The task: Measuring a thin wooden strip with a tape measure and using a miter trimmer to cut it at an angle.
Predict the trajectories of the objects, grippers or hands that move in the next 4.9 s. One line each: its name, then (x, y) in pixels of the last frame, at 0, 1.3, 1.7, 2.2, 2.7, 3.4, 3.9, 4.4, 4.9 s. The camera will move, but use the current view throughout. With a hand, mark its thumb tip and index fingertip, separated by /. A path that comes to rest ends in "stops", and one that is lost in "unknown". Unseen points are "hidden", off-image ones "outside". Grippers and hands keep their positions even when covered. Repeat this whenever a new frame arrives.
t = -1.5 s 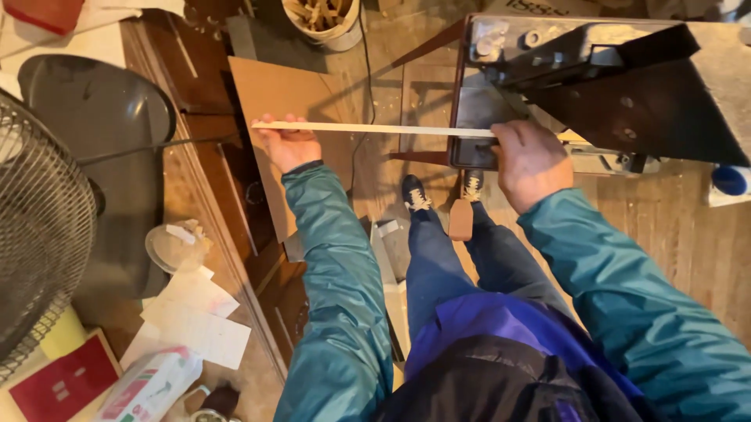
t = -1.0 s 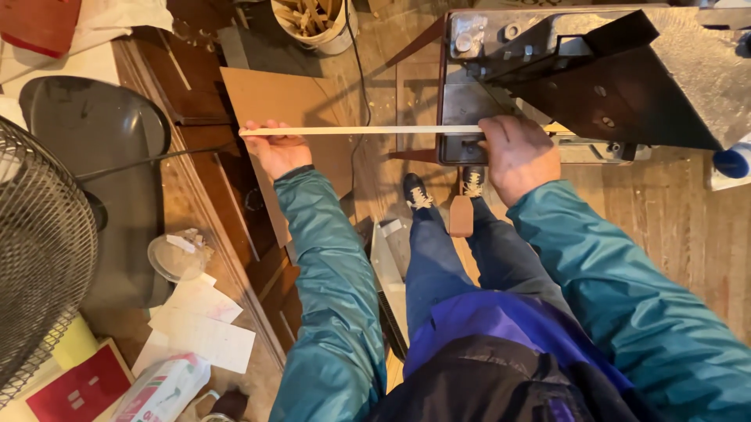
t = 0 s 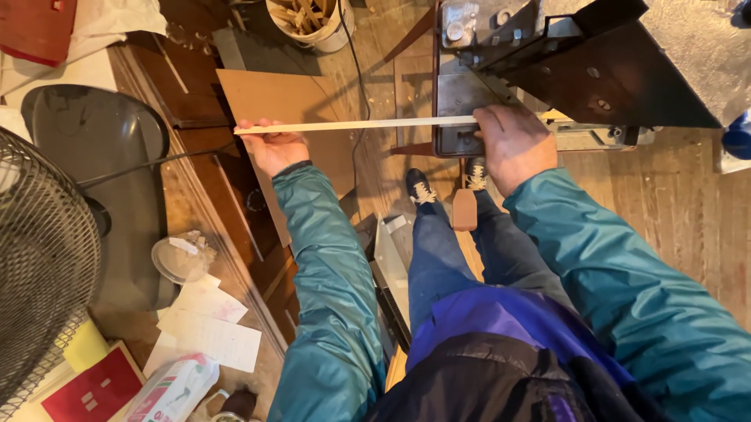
long thin wooden strip: (411, 122) (529, 113) (533, 118) (531, 112) (532, 111) (527, 112) (529, 111) (533, 113) (526, 120)
left hand: (246, 136)/(240, 127) (482, 115)/(482, 106) (480, 117)/(479, 108) (484, 113)/(480, 107) (484, 111)/(482, 103) (486, 112)/(484, 104) (485, 112)/(483, 105) (482, 115)/(481, 110) (489, 111)/(486, 109)
right hand: (482, 133)/(479, 112) (623, 154)/(657, 124) (636, 125)/(655, 109) (658, 81)/(655, 85) (662, 81)/(657, 82) (666, 74)/(662, 94) (668, 74)/(663, 96) (666, 78)/(662, 96) (660, 82)/(657, 98)

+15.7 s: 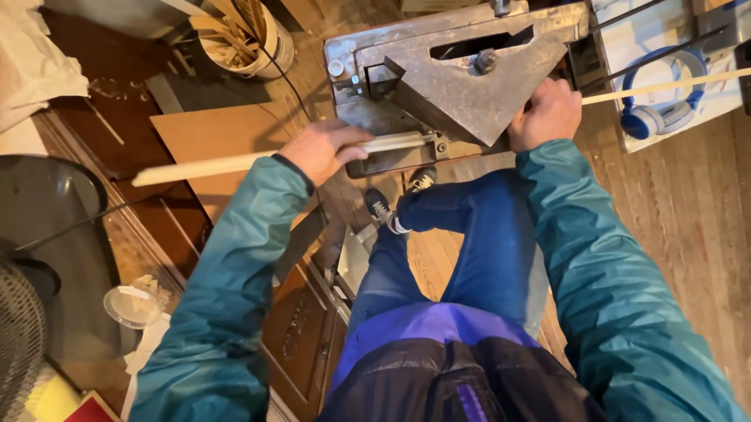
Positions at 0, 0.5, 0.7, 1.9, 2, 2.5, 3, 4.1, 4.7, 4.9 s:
long thin wooden strip: (640, 90) (631, 92) (629, 93) (621, 93) (624, 88) (647, 89) (700, 73) outside outside outside
short mitered wooden strip: (276, 158) (235, 185) (233, 195) (334, 242) (363, 249) (457, 218) (460, 186) (462, 186) (447, 193) (444, 191)
left hand: (365, 155)/(367, 141) (336, 185)/(334, 162) (329, 187)/(323, 167) (337, 208)/(355, 206) (359, 230)/(375, 230) (478, 212)/(485, 198) (506, 150)/(503, 132) (514, 140)/(510, 130) (515, 146)/(512, 148) (517, 140)/(501, 126)
right hand: (514, 94)/(515, 92) (516, 93)/(517, 94) (514, 91)/(515, 91) (517, 98)/(524, 79) (516, 102)/(524, 78) (512, 98)/(524, 83) (547, 91)/(546, 87) (537, 100)/(527, 99) (530, 95)/(521, 92) (528, 95)/(527, 96)

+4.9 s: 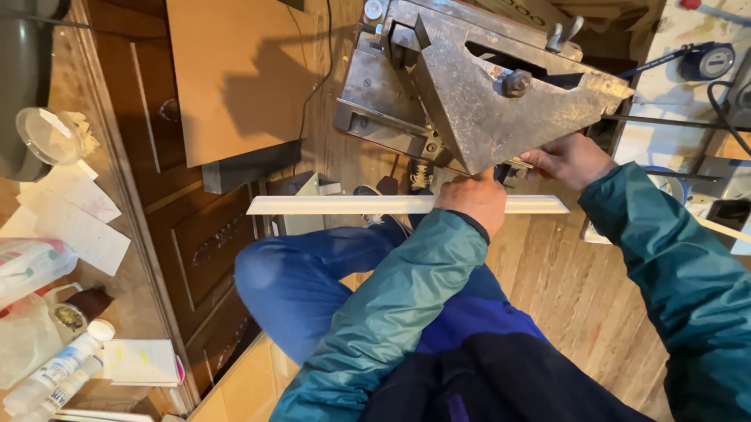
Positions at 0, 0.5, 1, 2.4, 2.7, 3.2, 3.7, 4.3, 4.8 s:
long thin wooden strip: (718, 229) (702, 220) (706, 224) (700, 228) (655, 217) (672, 240) (702, 243) (694, 238) (688, 229)
short mitered wooden strip: (408, 205) (409, 208) (413, 205) (405, 203) (410, 197) (540, 236) (530, 323) (609, 163) (612, 151)
left hand: (494, 194)/(488, 174) (490, 200)/(484, 176) (500, 192)/(490, 167) (495, 199)/(488, 169) (499, 203)/(495, 193) (498, 240)/(502, 176) (503, 183)/(507, 169) (502, 186)/(508, 168) (500, 184)/(514, 150)
right hand: (526, 157)/(525, 157) (519, 159)/(531, 172) (526, 160)/(526, 161) (524, 165)/(531, 173) (535, 231)/(557, 203) (628, 303)/(624, 285) (518, 380)/(513, 380) (563, 246)/(549, 246) (589, 240)/(561, 237)

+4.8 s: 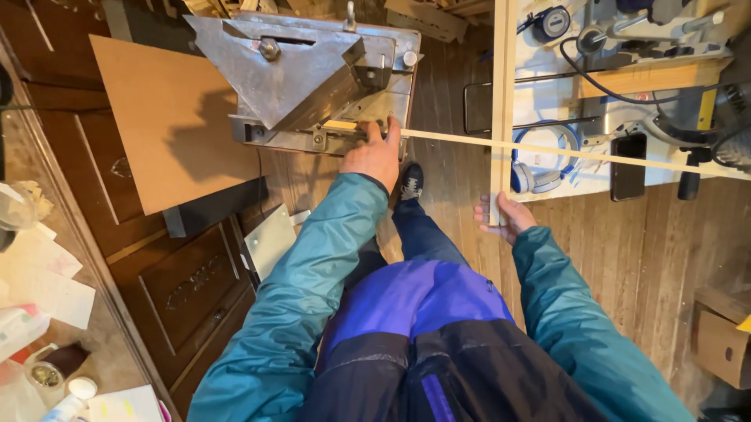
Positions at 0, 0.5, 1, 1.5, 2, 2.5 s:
long thin wooden strip: (546, 150) (524, 155) (459, 201) (353, 161) (348, 160) (340, 162)
left hand: (385, 151)/(390, 120) (384, 155)/(385, 129) (365, 202)/(374, 169) (201, 149)/(202, 139) (198, 144)/(199, 133) (177, 143)/(181, 129)
right hand: (505, 194)/(486, 200) (568, 183)/(579, 159) (558, 216)/(544, 204) (430, 172)/(434, 164) (420, 173)/(425, 163) (398, 178)/(405, 165)

